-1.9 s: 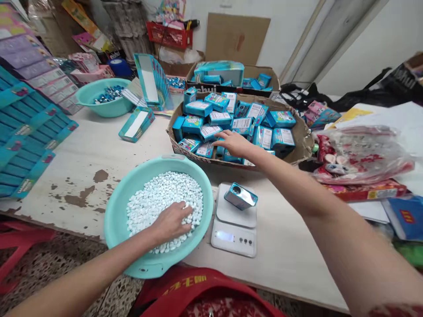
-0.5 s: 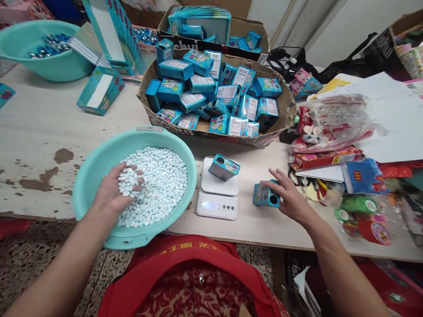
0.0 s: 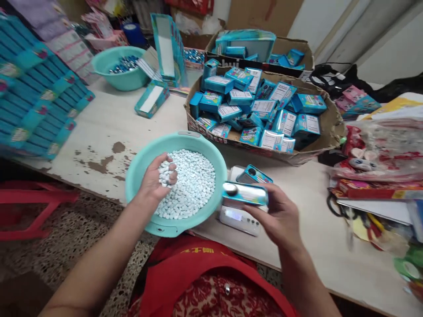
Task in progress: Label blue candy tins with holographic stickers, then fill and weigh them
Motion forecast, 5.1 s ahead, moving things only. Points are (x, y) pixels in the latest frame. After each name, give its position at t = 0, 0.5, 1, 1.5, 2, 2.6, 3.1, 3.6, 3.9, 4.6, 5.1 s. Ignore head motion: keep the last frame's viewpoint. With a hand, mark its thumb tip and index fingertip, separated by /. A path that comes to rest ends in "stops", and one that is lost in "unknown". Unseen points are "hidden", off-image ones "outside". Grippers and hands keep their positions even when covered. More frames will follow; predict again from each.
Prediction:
blue candy tin: (245, 195) (198, 177) (200, 178) (193, 181) (203, 172) (190, 181) (191, 178) (194, 178) (204, 175) (194, 183) (194, 181)
left hand: (169, 153)/(168, 160) (175, 143)/(172, 149) (182, 146)/(179, 151) (172, 143)/(177, 148) (188, 194)/(184, 187) (165, 149)/(162, 152) (168, 141)/(170, 152) (169, 141)/(171, 147) (196, 194)/(192, 182) (167, 145)/(165, 152) (170, 138)/(169, 151)
right hand: (246, 204)/(253, 190) (188, 183)/(196, 172) (189, 186)/(196, 175) (190, 186)/(196, 174) (198, 175)/(206, 166) (183, 188)/(191, 177) (184, 182)/(192, 173) (190, 182)/(198, 172) (201, 177)/(208, 168) (190, 186)/(196, 176) (191, 185)/(197, 174)

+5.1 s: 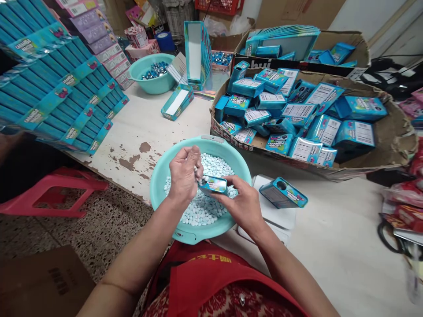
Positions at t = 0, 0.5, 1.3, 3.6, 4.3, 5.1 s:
blue candy tin: (283, 194) (283, 194) (283, 194) hidden (155, 141) (155, 141)
blue candy tin: (214, 186) (215, 186) (238, 177) (294, 195) (250, 186) (243, 187)
left hand: (200, 145)/(196, 157) (201, 153)/(200, 155) (239, 182)/(235, 169) unknown
right hand: (214, 192)/(220, 182) (228, 197)/(235, 183) (290, 208)/(316, 196) (323, 214)/(336, 203) (256, 192)/(258, 177) (245, 193)/(243, 178)

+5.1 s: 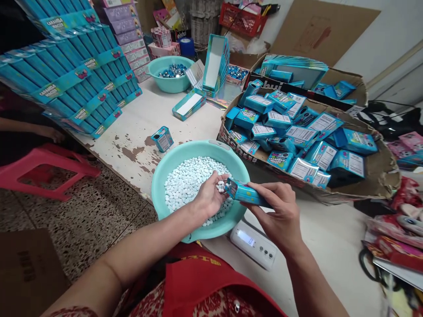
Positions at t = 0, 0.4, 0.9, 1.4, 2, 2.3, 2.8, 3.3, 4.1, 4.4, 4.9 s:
blue candy tin: (247, 194) (270, 196) (281, 214) (284, 213) (284, 213) (284, 213) (248, 134) (182, 134) stops
blue candy tin: (303, 171) (303, 171) (303, 171) (303, 171) (303, 171) (303, 171) (303, 171) (303, 171) (333, 154) (293, 191) (219, 191)
left hand: (216, 172)/(228, 176) (222, 174)/(226, 174) (211, 167)/(215, 170) (213, 165)/(217, 173) (295, 203)/(284, 201) (304, 207)/(294, 207) (237, 143)/(235, 140) (182, 137)/(179, 140) (227, 177)/(225, 166) (225, 207)/(223, 202) (209, 163)/(202, 166)
right hand: (247, 200)/(248, 185) (268, 204)/(275, 193) (276, 219)/(287, 211) (316, 242)/(321, 239) (316, 248)/(318, 244) (323, 254)/(323, 250) (337, 173)/(347, 167) unknown

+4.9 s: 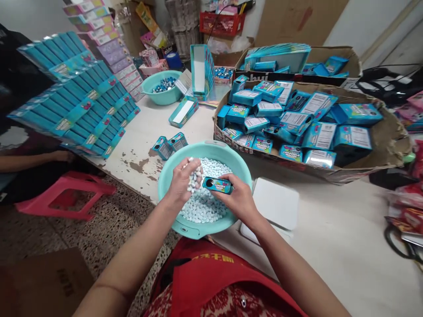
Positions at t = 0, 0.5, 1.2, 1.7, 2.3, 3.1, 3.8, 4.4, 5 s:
blue candy tin: (217, 186) (214, 190) (218, 187) (222, 181) (223, 184) (222, 189) (222, 192) (225, 189) (231, 184)
left hand: (203, 162)/(199, 166) (205, 155)/(200, 161) (210, 156)/(209, 166) (206, 182)/(204, 181) (207, 174)/(202, 177) (213, 158)/(209, 163) (215, 159)/(216, 164) (204, 171)/(204, 175) (210, 202)/(210, 202)
right hand: (214, 190)/(218, 181) (205, 194)/(210, 183) (208, 191)/(213, 180) (217, 188)/(224, 175) (217, 189)/(223, 178) (212, 194)/(220, 182) (212, 194)/(219, 184) (218, 195)/(224, 181) (225, 189)/(232, 176)

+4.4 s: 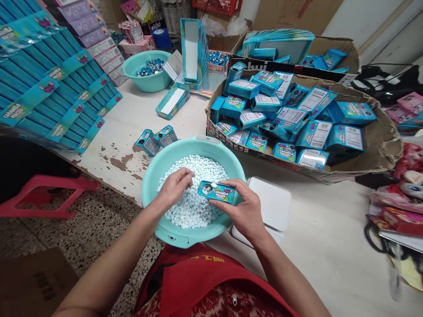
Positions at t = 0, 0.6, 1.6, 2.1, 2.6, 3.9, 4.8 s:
blue candy tin: (217, 192) (223, 187) (278, 199) (278, 199) (278, 199) (286, 195) (295, 202)
left hand: (194, 172)/(194, 176) (200, 204)/(201, 203) (190, 173)/(188, 182) (194, 173)/(192, 180) (203, 178)/(200, 183) (282, 190)/(290, 194) (275, 187)/(274, 185)
right hand: (210, 200)/(217, 185) (218, 195)/(225, 179) (310, 211)/(316, 199) (321, 221)/(324, 217) (316, 220)/(319, 216) (288, 201)/(283, 197) (325, 236)/(322, 230)

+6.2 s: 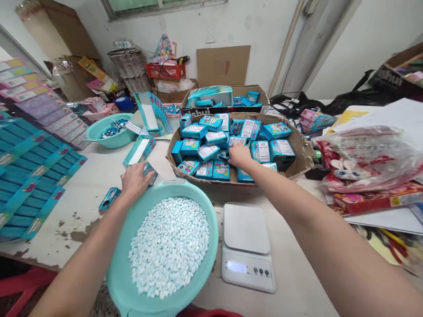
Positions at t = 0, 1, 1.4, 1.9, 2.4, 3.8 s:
blue candy tin: (226, 155) (234, 206) (215, 212) (173, 246) (176, 244) (183, 229)
left hand: (152, 170)/(148, 162) (191, 222)/(186, 207) (179, 267)/(177, 262) (140, 223)/(143, 225) (146, 210)/(155, 217) (182, 257)/(181, 248)
right hand: (225, 154)/(233, 153) (239, 194)/(241, 190) (222, 200)/(220, 197) (169, 252)/(169, 238) (166, 253)/(168, 236) (179, 236)/(182, 220)

